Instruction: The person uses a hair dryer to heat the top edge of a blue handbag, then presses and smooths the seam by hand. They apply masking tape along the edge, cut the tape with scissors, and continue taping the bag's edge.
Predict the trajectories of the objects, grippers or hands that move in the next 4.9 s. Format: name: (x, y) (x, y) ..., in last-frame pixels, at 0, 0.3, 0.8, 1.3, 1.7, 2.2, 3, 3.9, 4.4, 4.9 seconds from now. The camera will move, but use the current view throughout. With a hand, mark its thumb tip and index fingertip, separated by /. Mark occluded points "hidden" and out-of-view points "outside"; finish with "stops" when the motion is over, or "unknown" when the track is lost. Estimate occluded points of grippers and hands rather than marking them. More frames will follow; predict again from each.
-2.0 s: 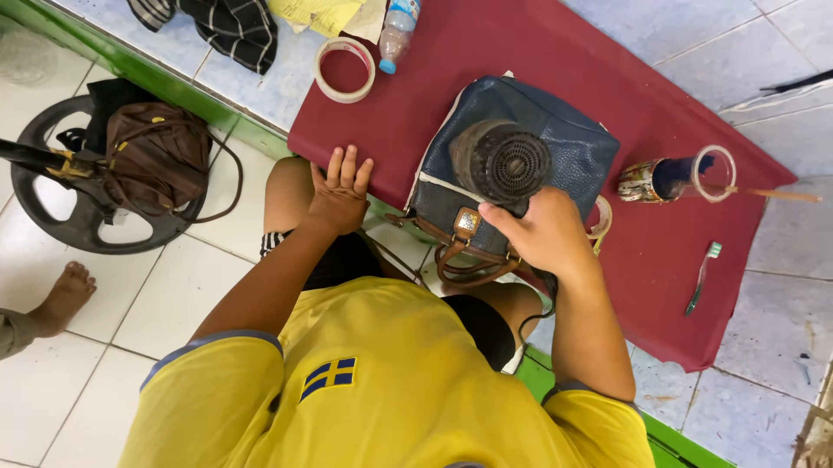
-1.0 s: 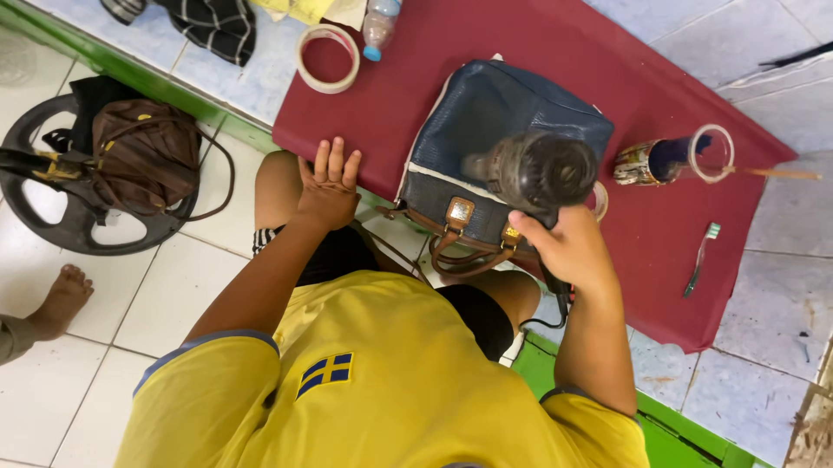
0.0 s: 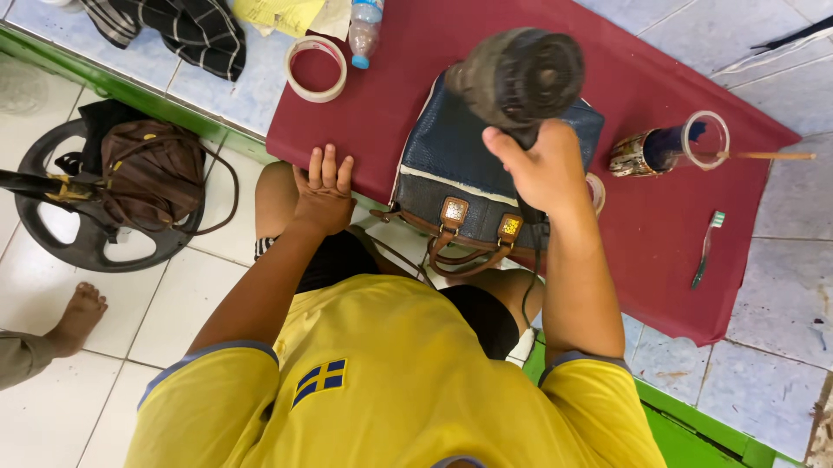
grey and black hair dryer: (521, 83) (489, 129) (597, 175) (628, 188) (627, 106) (568, 82) (544, 178) (606, 156) (594, 201) (697, 271)
right hand: (489, 131)/(507, 160) (474, 169)/(495, 196) (562, 207)/(566, 229) (589, 205)/(590, 228) (581, 133)/(580, 159) (530, 114)/(532, 138) (516, 216)/(527, 233) (569, 170)/(575, 197) (568, 232)/(558, 231) (669, 266)/(690, 274)

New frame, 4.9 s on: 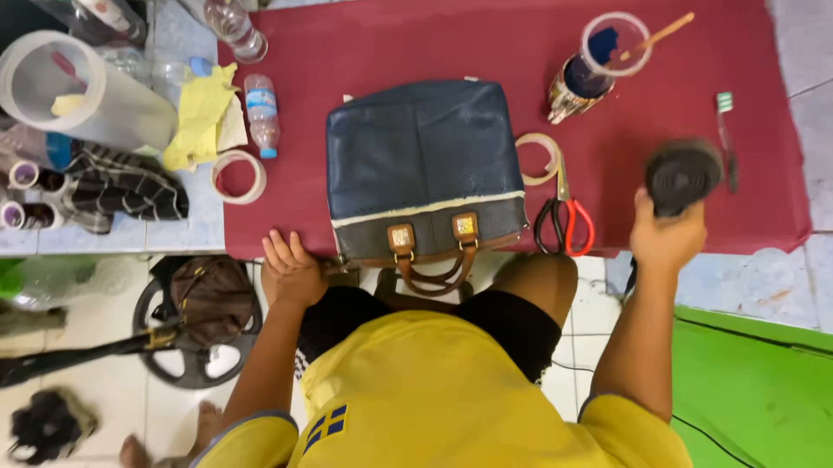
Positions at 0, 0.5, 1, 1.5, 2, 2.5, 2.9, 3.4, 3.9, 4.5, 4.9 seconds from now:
grey and black hair dryer: (682, 179) (624, 144) (614, 151) stops
left hand: (322, 267)/(292, 233) (312, 274)/(293, 243) (368, 229)/(366, 225) (373, 209)/(376, 210) (370, 206)/(376, 204) (375, 197)/(375, 199) (380, 203)/(378, 191) (367, 203)/(361, 202) (361, 207)/(357, 204) (409, 263)/(370, 224) (412, 266)/(373, 223)
right hand: (642, 190)/(675, 186) (597, 171)/(638, 173) (479, 242)/(492, 242) (433, 221)/(439, 210) (419, 215)/(420, 199) (415, 205)/(419, 199) (415, 200)/(424, 199) (416, 211)/(419, 198) (388, 200)/(391, 198) (382, 199)/(386, 195) (382, 195)/(383, 193)

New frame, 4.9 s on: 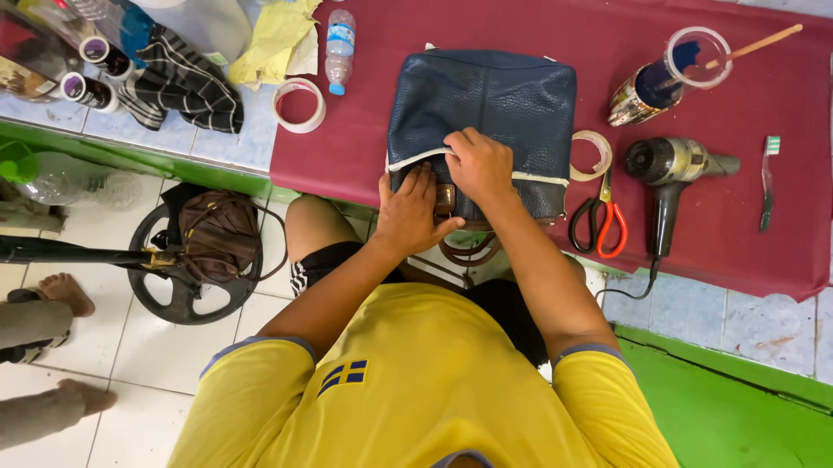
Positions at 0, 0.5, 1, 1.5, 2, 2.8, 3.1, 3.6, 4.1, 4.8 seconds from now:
small plastic bottle with blue cap: (340, 49) (340, 49) (340, 49) (344, 42) (372, 116) (428, 173) (436, 166) (441, 158) hidden hidden
left hand: (463, 223)/(432, 175) (406, 172)/(401, 163) (409, 172)/(397, 147) (363, 91)/(340, 64) (362, 163)/(348, 143) (431, 204)/(415, 206) (438, 173)/(419, 178) (431, 168)/(422, 166) (431, 142)/(420, 136) (436, 137)/(432, 138)

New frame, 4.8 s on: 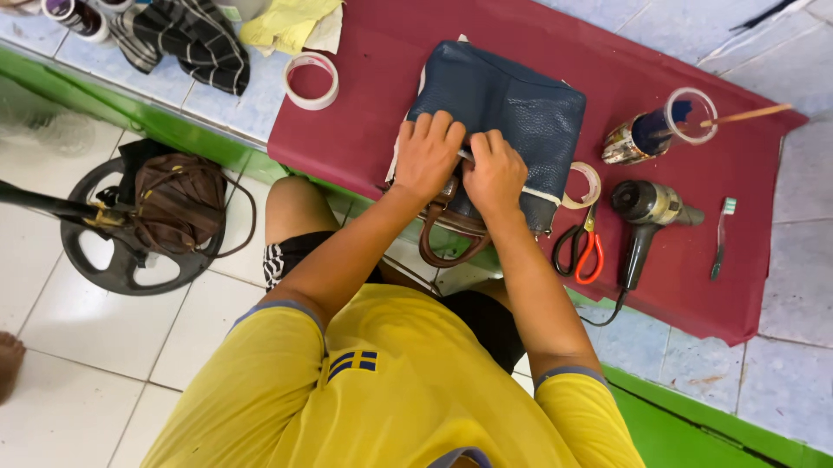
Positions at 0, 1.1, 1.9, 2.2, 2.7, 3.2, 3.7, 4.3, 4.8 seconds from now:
left hand: (454, 142)/(451, 141) (459, 147)/(457, 142) (389, 243)/(386, 229) (372, 232)/(369, 231) (390, 215)/(396, 205) (404, 181)/(407, 182) (408, 169)/(419, 172) (431, 221)/(422, 180) (432, 231)/(423, 181)
right hand: (473, 154)/(475, 148) (466, 220)/(475, 215) (465, 204)/(471, 202) (452, 259)/(457, 259) (467, 278)/(470, 277) (470, 277)/(474, 277) (472, 284)/(476, 285) (462, 222)/(468, 220) (437, 237)/(443, 236)

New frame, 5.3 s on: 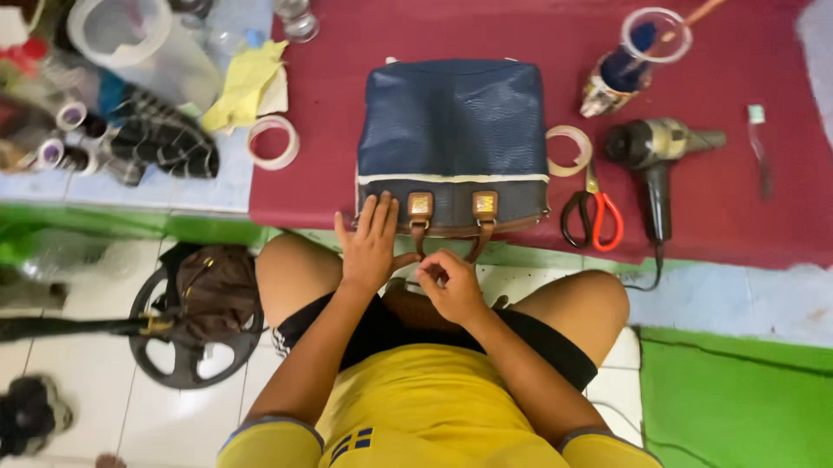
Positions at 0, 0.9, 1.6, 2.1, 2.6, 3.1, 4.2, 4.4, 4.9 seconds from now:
left hand: (417, 259)/(395, 203) (364, 221)/(348, 187) (340, 227)/(326, 220) (379, 238)/(365, 246) (323, 231)/(336, 211) (330, 224)/(338, 198) (343, 234)/(343, 215) stops
right hand: (417, 271)/(421, 267) (502, 268)/(504, 271) (440, 317)/(442, 308) (450, 286)/(453, 289) (451, 286)/(453, 288) (445, 288)/(450, 292) (439, 286)/(439, 286) stops

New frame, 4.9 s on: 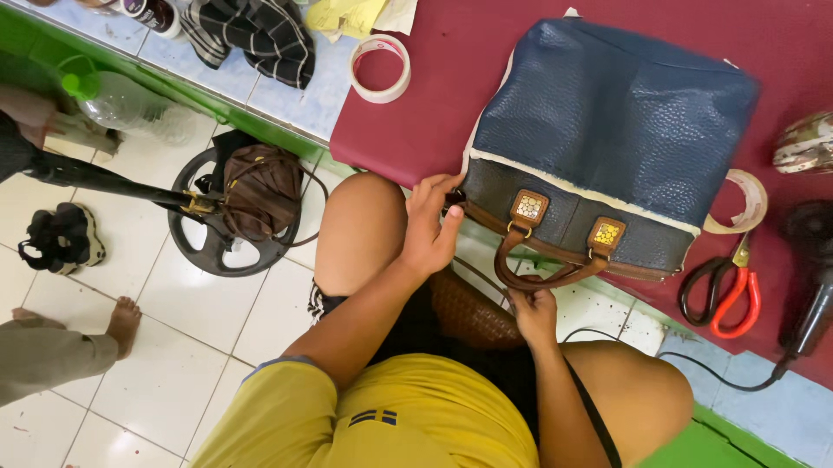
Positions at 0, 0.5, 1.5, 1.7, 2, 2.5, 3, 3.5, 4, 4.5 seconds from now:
left hand: (456, 206)/(461, 177) (456, 206)/(462, 181) (461, 202)/(467, 157) (464, 192)/(468, 147) (461, 195)/(469, 149) (464, 200)/(466, 150) (472, 198)/(470, 146) (470, 197)/(471, 148) (484, 197)/(477, 157) (471, 169)/(480, 160)

